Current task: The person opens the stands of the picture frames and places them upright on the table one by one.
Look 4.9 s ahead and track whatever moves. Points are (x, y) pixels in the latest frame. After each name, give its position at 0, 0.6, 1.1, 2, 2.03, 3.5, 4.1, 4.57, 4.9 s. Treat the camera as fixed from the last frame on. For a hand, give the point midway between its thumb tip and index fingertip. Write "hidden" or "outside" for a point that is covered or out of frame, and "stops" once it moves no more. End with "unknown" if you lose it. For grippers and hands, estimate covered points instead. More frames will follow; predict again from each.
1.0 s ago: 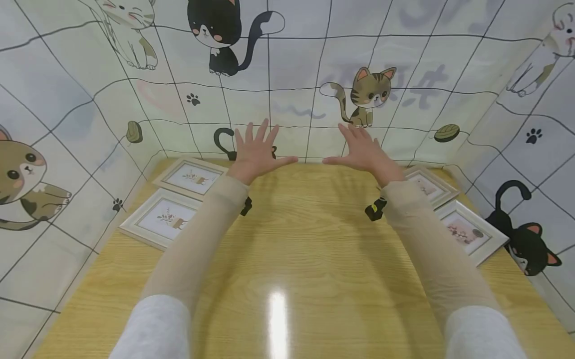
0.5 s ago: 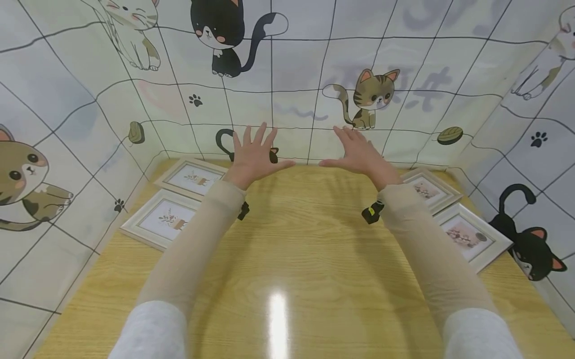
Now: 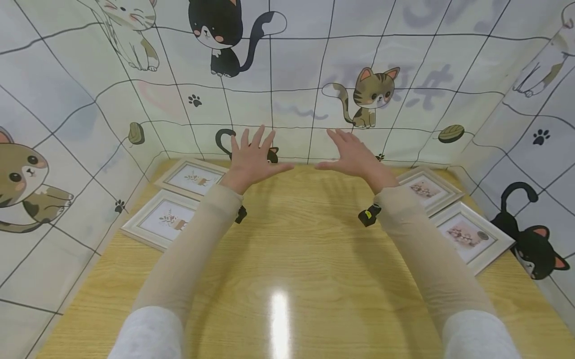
right hand: (326, 147) (322, 151) (316, 158) (307, 175) (306, 175) (281, 195) (264, 201) (249, 203) (238, 204)

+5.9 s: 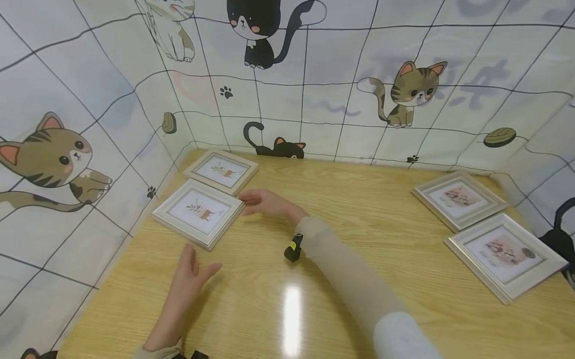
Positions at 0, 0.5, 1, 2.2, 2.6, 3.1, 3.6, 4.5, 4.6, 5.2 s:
white picture frame with potted plant print: (199, 211) (197, 213) (197, 212) (196, 214) (196, 217) (196, 202) (202, 180) (254, 141) (260, 139) (288, 132)
left hand: (205, 253) (206, 250) (205, 249) (193, 254) (185, 254) (184, 245) (192, 228) (231, 188) (235, 185) (258, 174)
right hand: (244, 204) (242, 206) (242, 206) (237, 209) (237, 216) (239, 210) (248, 195) (293, 171) (298, 170) (321, 167)

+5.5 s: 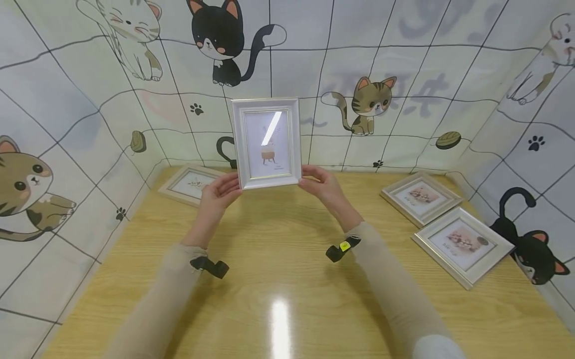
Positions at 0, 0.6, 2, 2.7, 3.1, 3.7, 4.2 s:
white picture frame with potted plant print: (268, 143) (282, 146) (297, 160) (295, 169) (294, 173) (294, 173) (298, 177)
left hand: (243, 182) (258, 184) (280, 196) (282, 204) (280, 206) (283, 206) (288, 206)
right hand: (303, 175) (315, 178) (320, 184) (317, 186) (315, 184) (301, 159) (293, 160)

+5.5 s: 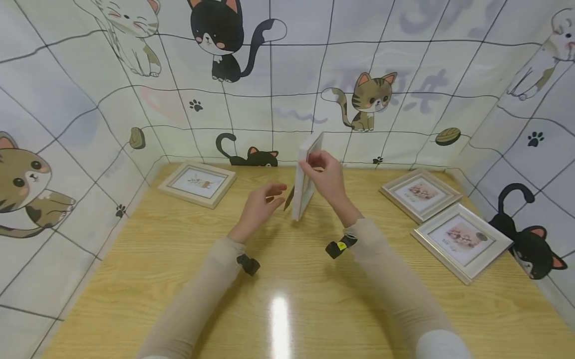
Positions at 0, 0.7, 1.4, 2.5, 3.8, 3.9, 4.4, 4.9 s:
left hand: (289, 192) (308, 198) (311, 195) (311, 195) (307, 191) (307, 191) (301, 196) (299, 209)
right hand: (307, 161) (315, 177) (317, 185) (322, 188) (323, 185) (322, 184) (313, 175) (304, 172)

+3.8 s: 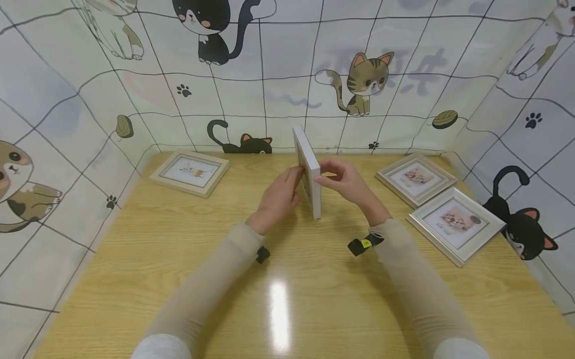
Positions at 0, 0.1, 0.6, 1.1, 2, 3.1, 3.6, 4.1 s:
white picture frame with potted plant print: (308, 173) (307, 171) (304, 166) (297, 165) (294, 166) (301, 169) (303, 168) (304, 164)
left hand: (302, 180) (301, 179) (295, 185) (294, 198) (289, 202) (290, 202) (285, 198) (283, 191)
right hand: (318, 173) (316, 173) (307, 164) (298, 160) (292, 166) (309, 167) (312, 168) (320, 168)

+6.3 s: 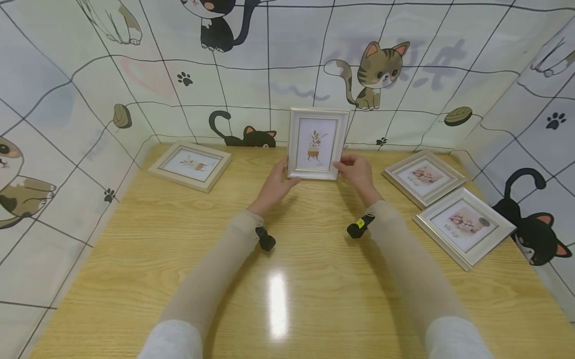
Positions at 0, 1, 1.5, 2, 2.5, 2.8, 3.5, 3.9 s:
left hand: (299, 165) (283, 173) (260, 178) (235, 183) (221, 185) (215, 187) (208, 193) (205, 194)
right hand: (341, 161) (322, 163) (294, 173) (273, 178) (260, 170) (256, 167) (241, 161) (234, 161)

